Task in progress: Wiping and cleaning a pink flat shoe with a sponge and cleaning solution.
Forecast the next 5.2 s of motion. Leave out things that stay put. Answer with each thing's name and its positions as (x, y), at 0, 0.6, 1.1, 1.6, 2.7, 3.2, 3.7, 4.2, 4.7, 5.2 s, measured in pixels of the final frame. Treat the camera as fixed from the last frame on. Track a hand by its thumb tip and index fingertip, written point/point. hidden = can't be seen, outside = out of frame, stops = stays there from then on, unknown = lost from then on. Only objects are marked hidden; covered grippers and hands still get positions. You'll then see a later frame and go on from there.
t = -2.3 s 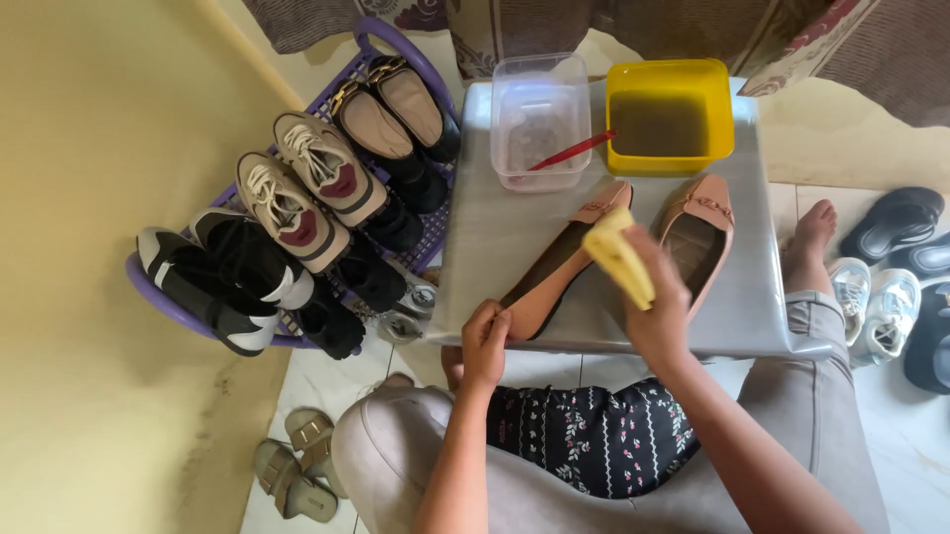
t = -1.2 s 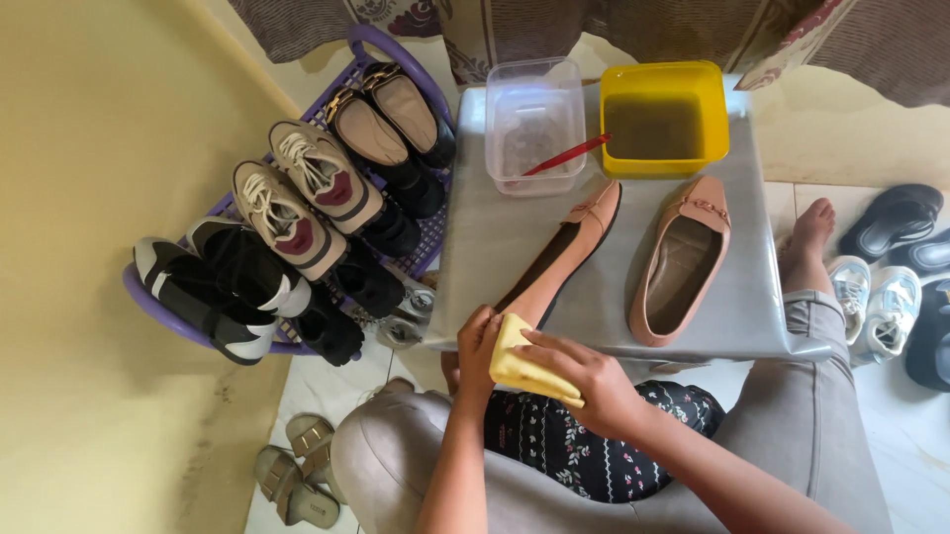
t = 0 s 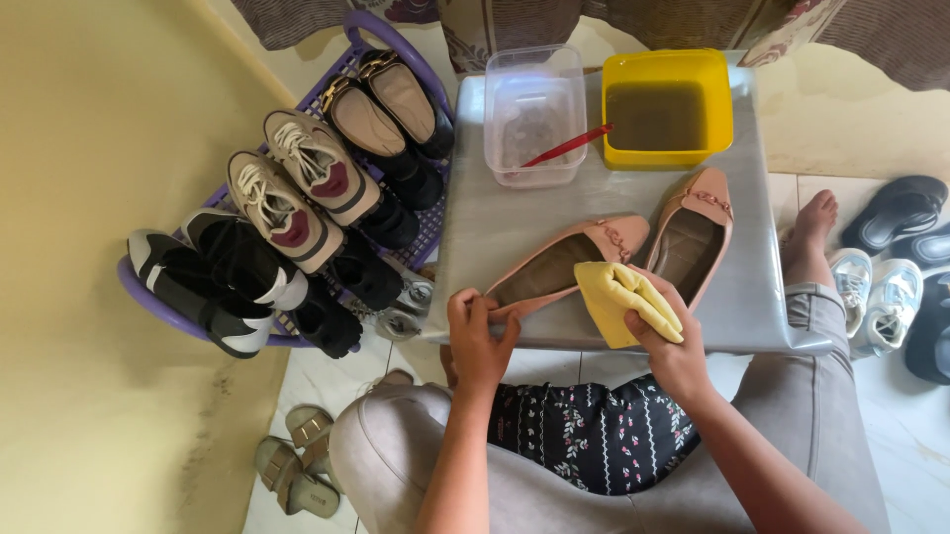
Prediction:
pink flat shoe: (561, 267) (561, 263) (558, 259) (556, 258) (548, 251) (550, 253) stops
yellow sponge cloth: (625, 303) (614, 310) (586, 320) (547, 311) (563, 319) (559, 322) (554, 323) (551, 314) (557, 306) (547, 324)
left hand: (516, 311)/(497, 309) (523, 301)/(518, 311) (520, 308)/(517, 311) (522, 314)/(524, 321) (525, 309)/(533, 315) (524, 310)/(532, 316) (523, 313)/(533, 316) (520, 315)/(531, 320) (518, 320)/(537, 316) (517, 329)/(530, 307)
right hand: (619, 307)/(630, 264) (608, 319)/(616, 276) (569, 324)/(582, 277) (529, 327)/(535, 280) (550, 320)/(555, 301) (547, 327)/(552, 305) (542, 329)/(546, 307) (545, 325)/(547, 304) (549, 312)/(553, 292) (536, 327)/(540, 310)

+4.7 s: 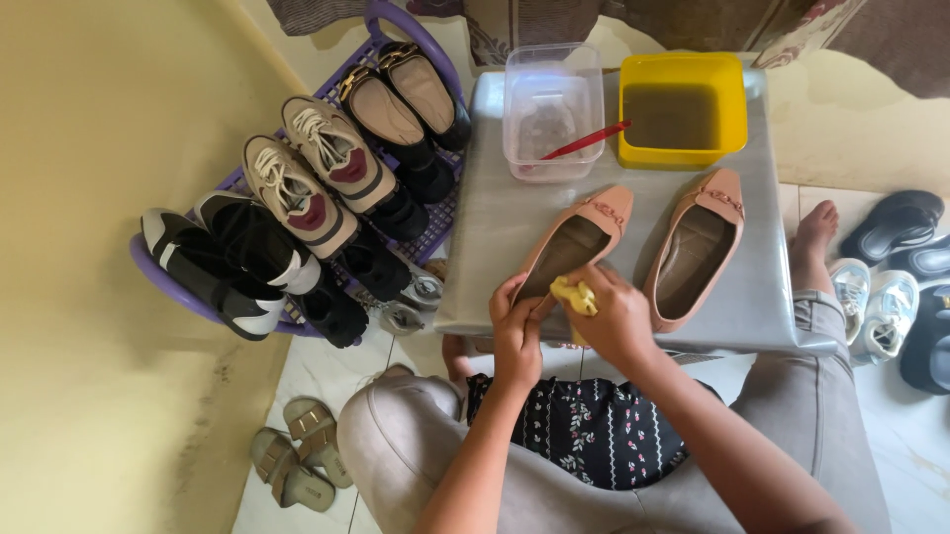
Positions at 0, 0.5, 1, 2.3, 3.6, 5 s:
yellow sponge cloth: (573, 298) (563, 316) (559, 317) (566, 294) (555, 309) (557, 301)
left hand: (534, 311)/(553, 308) (533, 320)/(546, 299) (528, 316)/(543, 302) (530, 312)/(512, 270) (535, 320)/(522, 276) (539, 318)/(524, 274)
right hand: (565, 304)/(570, 284) (552, 319)/(557, 302) (545, 321)/(554, 301) (556, 296)/(564, 276) (543, 316)/(547, 289) (550, 310)/(550, 289)

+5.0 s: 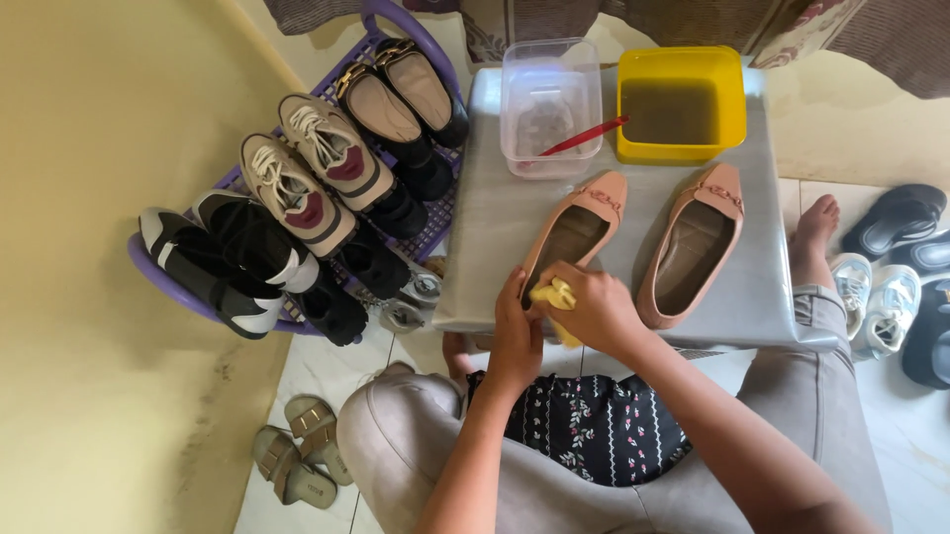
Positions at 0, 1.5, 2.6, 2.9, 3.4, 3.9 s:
pink flat shoe: (573, 239) (561, 234) (565, 240) (581, 253) (585, 256) (584, 271)
yellow sponge cloth: (555, 300) (650, 332) (646, 330) (646, 329) (644, 331) (628, 342)
left hand: (537, 316)/(522, 273) (511, 298)/(506, 286) (508, 289)/(518, 274) (512, 297)/(522, 286) (544, 294)/(519, 295) (529, 297)/(524, 313)
right hand: (548, 308)/(548, 287) (625, 329)/(640, 304) (620, 328)/(634, 302) (619, 327)/(634, 302) (618, 330)/(635, 304) (604, 343)/(616, 319)

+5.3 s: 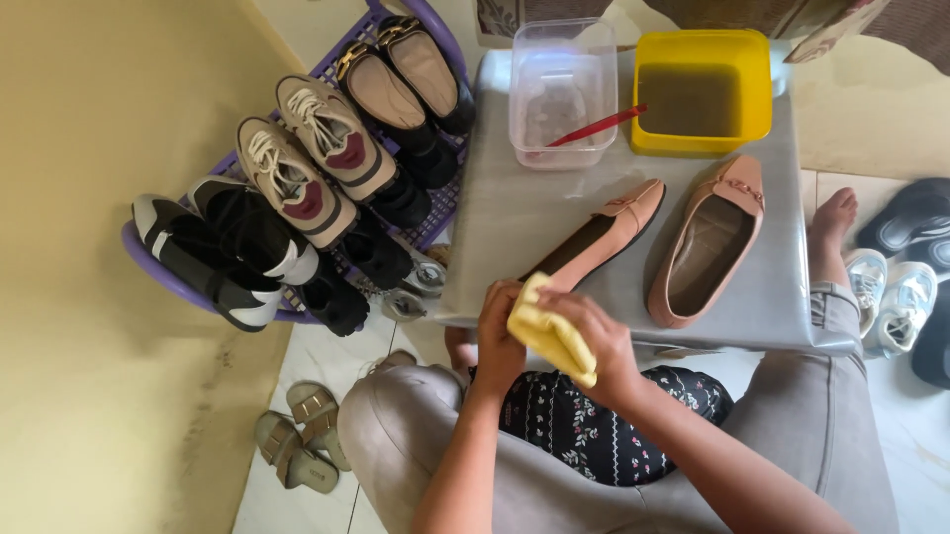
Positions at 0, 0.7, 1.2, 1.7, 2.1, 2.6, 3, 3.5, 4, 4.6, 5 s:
yellow sponge cloth: (549, 331) (599, 286) (589, 319) (592, 295) (589, 299) (587, 327) (583, 321) (588, 309) (578, 327) (577, 318) (590, 306)
left hand: (535, 301)/(540, 302) (551, 300)/(560, 309) (553, 300)/(558, 307) (542, 304)/(547, 310) (543, 304)/(545, 302) (556, 314)/(558, 307) (556, 311)/(555, 300) stops
right hand: (531, 336)/(542, 304) (584, 294)/(603, 251) (572, 321)/(589, 289) (584, 296)/(589, 271) (578, 304)/(583, 272) (558, 342)/(575, 314) (567, 330)/(572, 296) (574, 314)/(578, 284) (560, 336)/(560, 305) (564, 326)/(563, 296) (578, 316)/(578, 287)

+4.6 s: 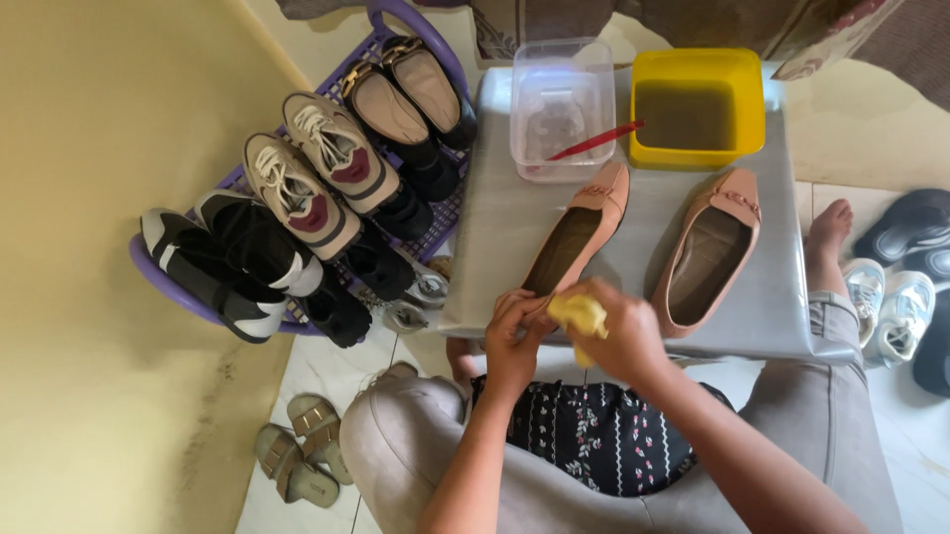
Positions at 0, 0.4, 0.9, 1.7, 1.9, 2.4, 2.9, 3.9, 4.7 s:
yellow sponge cloth: (577, 317) (590, 306) (579, 316) (576, 310) (575, 311) (576, 307) (572, 310) (633, 280) (677, 297)
left hand: (550, 312)/(553, 299) (550, 312)/(553, 298) (551, 311)/(554, 297) (548, 310)/(554, 298) (549, 310)/(557, 299) (547, 310)/(550, 299) (552, 312)/(552, 300) (533, 301)/(536, 289) (518, 304)/(536, 294)
right hand: (564, 325)/(563, 296) (578, 316)/(578, 287) (565, 325)/(570, 291) (566, 317)/(565, 288) (566, 320)/(564, 293) (568, 311)/(568, 285) (563, 321)/(568, 290) (609, 272)/(626, 239) (671, 283)/(676, 250)

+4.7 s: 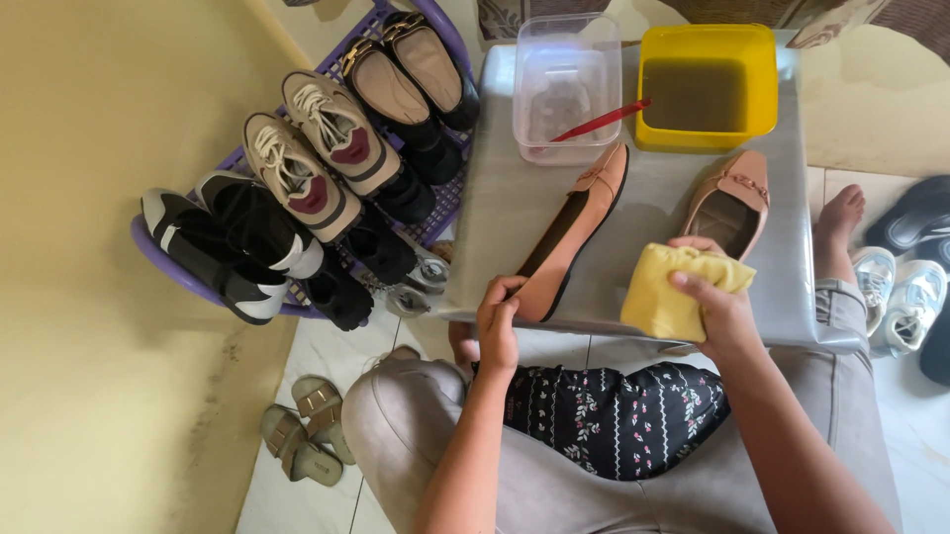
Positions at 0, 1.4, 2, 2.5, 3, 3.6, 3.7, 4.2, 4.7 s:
pink flat shoe: (572, 237) (569, 261) (568, 261) (568, 261) (569, 265) (568, 259) (557, 269) (576, 259) (576, 260)
yellow sponge cloth: (680, 291) (672, 283) (674, 280) (685, 272) (665, 207) (510, 252) (547, 216) (521, 289) (559, 298)
left hand: (516, 298)/(534, 287) (529, 295)/(502, 248) (526, 315)/(479, 244) (538, 303)/(505, 259) (544, 304)/(509, 264) (543, 297)/(443, 273) (543, 298)/(437, 270) (545, 301)/(435, 288) (551, 300)/(504, 257)
right hand: (673, 276)/(680, 242) (675, 265)/(675, 236) (677, 261)/(676, 232) (696, 254)/(695, 225) (631, 209)/(666, 172) (497, 268)/(497, 241) (535, 228)/(537, 195) (513, 294)/(505, 260) (571, 317)/(536, 280)

